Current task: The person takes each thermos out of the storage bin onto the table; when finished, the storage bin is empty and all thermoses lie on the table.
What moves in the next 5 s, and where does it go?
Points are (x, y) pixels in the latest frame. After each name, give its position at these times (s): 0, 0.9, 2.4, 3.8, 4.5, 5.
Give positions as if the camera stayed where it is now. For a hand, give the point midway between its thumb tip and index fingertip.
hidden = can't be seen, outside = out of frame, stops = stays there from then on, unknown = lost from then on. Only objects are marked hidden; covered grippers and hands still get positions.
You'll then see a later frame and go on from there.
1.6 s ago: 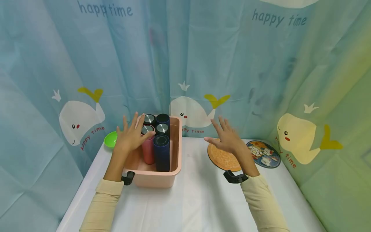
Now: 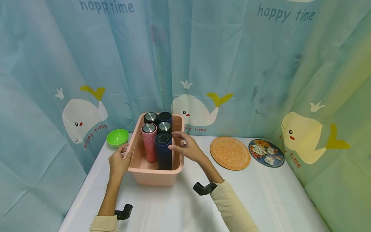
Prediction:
navy blue thermos: (164, 151) (165, 152) (163, 153) (163, 149) (165, 135) (177, 122)
right hand: (178, 140) (172, 140) (168, 145) (168, 138) (171, 121) (185, 106)

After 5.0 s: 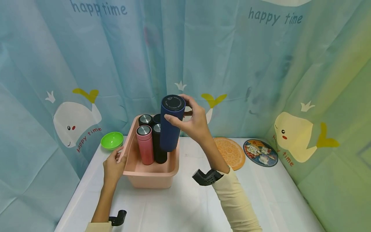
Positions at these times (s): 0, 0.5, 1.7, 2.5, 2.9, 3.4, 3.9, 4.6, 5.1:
navy blue thermos: (171, 123) (190, 117) (193, 144) (189, 148) stops
right hand: (179, 107) (201, 100) (201, 132) (197, 137) (198, 137) (198, 137) (199, 137) (198, 135) (199, 127)

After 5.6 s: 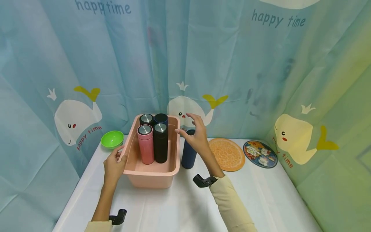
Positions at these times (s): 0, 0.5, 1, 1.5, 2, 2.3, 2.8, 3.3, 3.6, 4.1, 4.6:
right hand: (189, 123) (175, 127) (170, 133) stops

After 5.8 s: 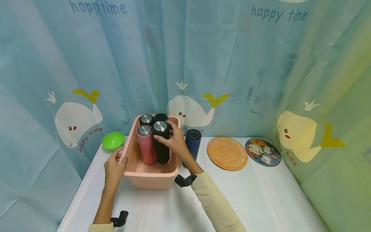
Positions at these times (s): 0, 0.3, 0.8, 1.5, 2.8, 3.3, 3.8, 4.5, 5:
black thermos with silver lid: (162, 142) (160, 140) (161, 135) (169, 131) (208, 139) (216, 142) (213, 146) (207, 149) (206, 151)
right hand: (167, 129) (166, 126) (166, 120) (175, 112) (219, 121) (227, 125) (224, 131) (218, 137) (216, 139)

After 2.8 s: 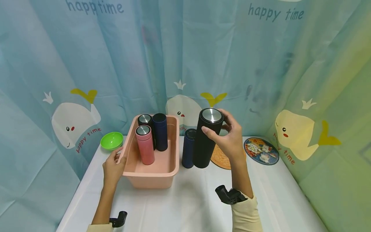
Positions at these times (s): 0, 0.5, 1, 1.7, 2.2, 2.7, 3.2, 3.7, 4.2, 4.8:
black thermos with silver lid: (206, 138) (214, 141) (212, 145) (206, 148) stops
right hand: (217, 120) (225, 124) (223, 131) (217, 136) stops

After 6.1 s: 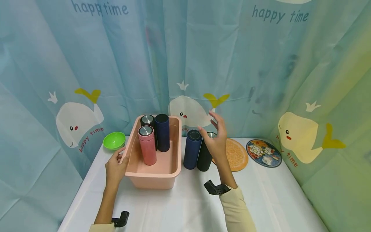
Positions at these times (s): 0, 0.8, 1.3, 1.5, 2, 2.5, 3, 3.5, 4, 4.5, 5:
right hand: (211, 121) (169, 133) (163, 135) (161, 134) (158, 135) (156, 135) stops

